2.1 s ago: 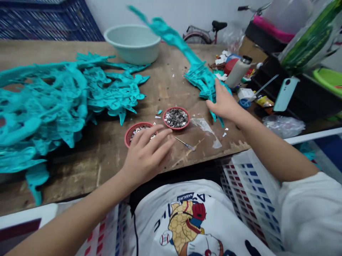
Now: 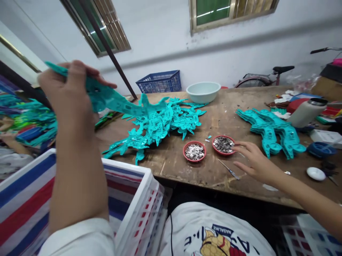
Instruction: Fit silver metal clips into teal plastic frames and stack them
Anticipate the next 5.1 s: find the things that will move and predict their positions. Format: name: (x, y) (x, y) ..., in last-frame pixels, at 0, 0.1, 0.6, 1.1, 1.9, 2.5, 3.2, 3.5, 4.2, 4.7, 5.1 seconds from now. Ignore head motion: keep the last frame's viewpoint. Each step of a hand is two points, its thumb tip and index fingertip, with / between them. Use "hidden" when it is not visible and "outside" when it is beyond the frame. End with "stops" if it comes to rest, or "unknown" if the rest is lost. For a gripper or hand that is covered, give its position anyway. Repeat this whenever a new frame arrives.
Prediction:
teal plastic frame: (142, 109) (160, 116) (208, 128) (212, 164) (208, 169) (203, 171) stops
small silver metal clip: hidden hidden hidden hidden hidden hidden hidden hidden hidden (206, 149) (217, 156)
left hand: (149, 101)/(141, 92) (150, 101)/(139, 85) (210, 140)/(204, 136) (205, 168)/(202, 169) (203, 170)/(203, 172) (199, 154)/(199, 156) unknown
right hand: (232, 160)/(227, 149) (223, 159)/(220, 140) (203, 163)/(210, 156) (238, 163)/(235, 161) (231, 145)/(231, 146) (225, 151)/(224, 152) (224, 170)/(221, 171) (224, 169)/(221, 172) (220, 171)/(220, 172) (218, 159)/(215, 156) (217, 157)/(215, 156)

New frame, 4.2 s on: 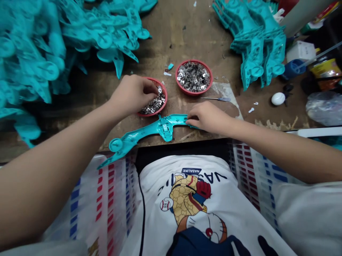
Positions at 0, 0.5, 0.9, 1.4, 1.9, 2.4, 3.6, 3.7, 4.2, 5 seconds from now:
teal plastic frame: (166, 127) (167, 127) (167, 127) (181, 122) (180, 121) (184, 122) (181, 120) stops
thin metal pick tool: (216, 99) (216, 99) (216, 99) (216, 99) (216, 99) hidden hidden (190, 120) (201, 103) (198, 96)
small silver metal clip: hidden (164, 94) (183, 104) hidden hidden hidden hidden hidden hidden hidden
left hand: (155, 96)/(157, 95) (168, 94)/(161, 92) (183, 109)/(177, 106) (182, 129)/(182, 128) (181, 128)/(181, 127) (180, 126)/(182, 124) (178, 125)/(185, 116) stops
right hand: (187, 121)/(187, 122) (185, 107)/(180, 104) (182, 105)/(179, 105) (188, 118)/(187, 122) (191, 120)/(189, 124) (200, 105)/(196, 107) unknown

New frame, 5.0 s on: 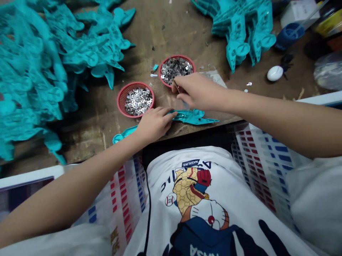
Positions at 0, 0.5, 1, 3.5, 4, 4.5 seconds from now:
teal plastic frame: (174, 116) (157, 100) (194, 26) (193, 37) stops
teal plastic frame: hidden hidden hidden (160, 99) (154, 82) (171, 115)
left hand: (170, 121)/(177, 114) (157, 109)/(165, 103) (162, 120)/(169, 118) unknown
right hand: (178, 98)/(174, 95) (180, 113)/(163, 90) (201, 70)/(215, 36) (184, 107)/(177, 100) (176, 99)/(177, 95) (177, 115)/(180, 109)

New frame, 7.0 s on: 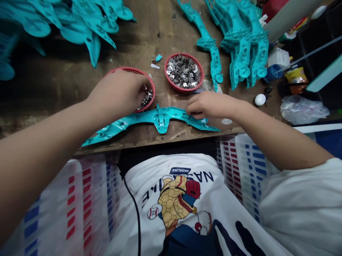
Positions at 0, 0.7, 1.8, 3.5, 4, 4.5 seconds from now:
light blue smartphone: (326, 75) (326, 75) hidden outside outside outside
left hand: (143, 92)/(146, 91) (177, 104)/(167, 92) (138, 89)/(135, 91) unknown
right hand: (191, 116)/(190, 119) (177, 99)/(167, 91) (181, 104)/(177, 105) (307, 77)/outside outside (327, 45)/(310, 25)

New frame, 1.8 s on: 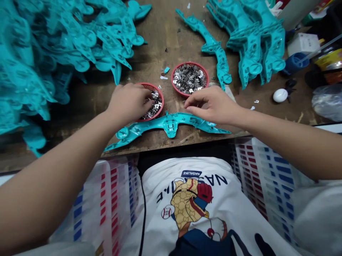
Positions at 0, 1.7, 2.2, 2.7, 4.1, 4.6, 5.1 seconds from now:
right hand: (186, 109)/(183, 110) outside outside outside/(325, 7) outside outside outside

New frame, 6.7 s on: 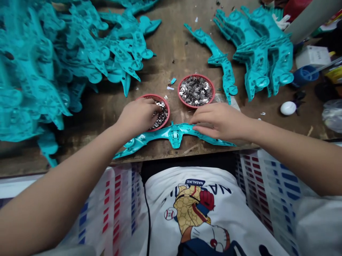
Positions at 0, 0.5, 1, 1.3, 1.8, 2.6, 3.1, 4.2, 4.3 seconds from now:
teal plastic frame: (175, 134) (175, 134) (175, 134) (175, 134) (175, 134) (182, 129) (180, 130) (185, 131) (185, 131)
thin metal pick tool: (212, 104) (212, 104) (212, 104) (212, 104) (212, 104) (212, 104) hidden (194, 131) (199, 130)
left hand: (156, 115)/(159, 113) (156, 112)/(158, 113) (157, 112)/(157, 113) (157, 107)/(157, 108) (186, 117)/(183, 120) (184, 144)/(192, 133) (183, 142)/(192, 131) (181, 139)/(189, 125) (181, 140)/(191, 124)
right hand: (193, 128)/(188, 128) (194, 134)/(189, 134) (194, 133)/(190, 134) (194, 127)/(189, 127) (181, 118)/(178, 115) (197, 126)/(195, 130) (205, 108)/(207, 112) (195, 139)/(200, 136) (204, 135)/(210, 131)

